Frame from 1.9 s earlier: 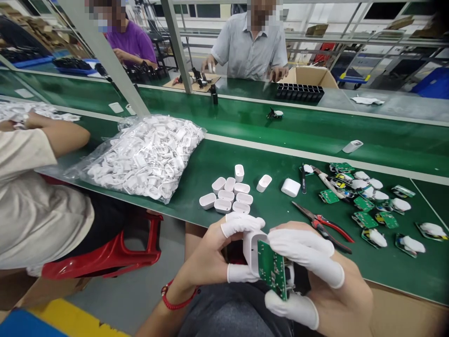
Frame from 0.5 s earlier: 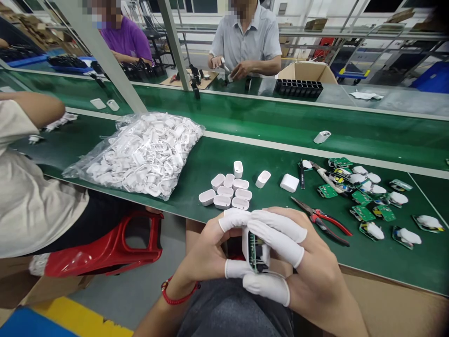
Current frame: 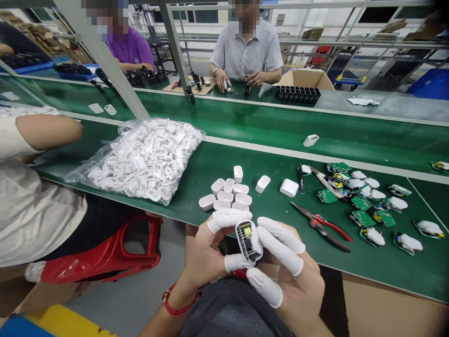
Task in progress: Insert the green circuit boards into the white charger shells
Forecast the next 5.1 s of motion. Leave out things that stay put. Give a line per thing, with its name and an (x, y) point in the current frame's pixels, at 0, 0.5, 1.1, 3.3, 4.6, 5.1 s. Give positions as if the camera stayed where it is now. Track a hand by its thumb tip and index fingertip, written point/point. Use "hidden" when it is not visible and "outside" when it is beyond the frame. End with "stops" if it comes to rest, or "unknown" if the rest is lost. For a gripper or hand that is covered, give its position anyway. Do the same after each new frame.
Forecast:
white charger shell: (249, 242) (256, 245) hidden (228, 121) (203, 104) (203, 104)
green circuit board: (248, 241) (252, 247) (258, 249) hidden hidden hidden
white charger shell: (238, 174) (238, 174) (238, 174) (238, 174) (235, 173) (247, 162)
green circuit board: (305, 169) (305, 169) (305, 169) (305, 169) (310, 153) (330, 163)
left hand: (256, 268)/(244, 222) (252, 257)/(243, 230) (260, 255)/(249, 233) (229, 125)/(226, 121) (238, 175)/(241, 170) (250, 167)/(247, 147)
right hand: (252, 267)/(263, 238) (250, 266)/(255, 219) (260, 243)/(258, 222) (371, 184)/(353, 172) (306, 153)/(307, 148) (324, 168)/(327, 147)

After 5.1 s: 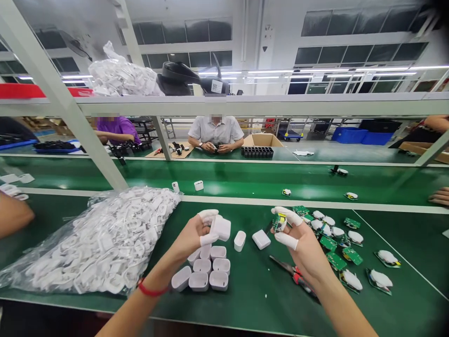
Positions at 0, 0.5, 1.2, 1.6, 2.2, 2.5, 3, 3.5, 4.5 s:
white charger shell: (220, 227) (217, 316) (202, 333) (204, 310) (205, 311) (231, 305) outside outside outside
green circuit board: (279, 223) (253, 267) (236, 287) (241, 284) outside (251, 309) outside outside outside
left hand: (220, 234)/(219, 212) (200, 333)/(214, 288) (171, 332)/(206, 312) (196, 328)/(215, 292) (222, 306)/(212, 297) outside/(228, 288) outside/(226, 303) outside/(226, 307) outside/(225, 306)
right hand: (273, 230)/(274, 209) (254, 273)/(251, 237) (241, 303)/(227, 269) (238, 292)/(229, 268) outside/(236, 309) (258, 313)/(248, 284) outside/(228, 318) outside/(219, 335) outside/(212, 319)

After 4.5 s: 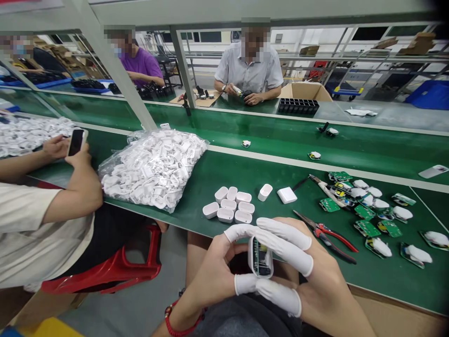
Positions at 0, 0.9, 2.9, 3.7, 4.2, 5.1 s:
white charger shell: hidden hidden (369, 90) (308, 127) (322, 92) (322, 92)
green circuit board: (261, 257) (255, 244) hidden hidden hidden hidden
green circuit board with white pad: (246, 143) (246, 143) (239, 131) hidden hidden hidden
green circuit board with white pad: (314, 155) (314, 155) (314, 155) (293, 84) (277, 91) (298, 97)
left hand: (269, 290)/(259, 232) (259, 262)/(254, 227) (248, 130)/(245, 127) (251, 137)/(248, 137) (243, 143)/(241, 145) (256, 132)/(266, 140)
right hand: (259, 281)/(256, 237) (266, 253)/(260, 219) (344, 152)/(337, 149) (293, 142)/(298, 137) (279, 187)/(269, 173) (283, 173)/(282, 161)

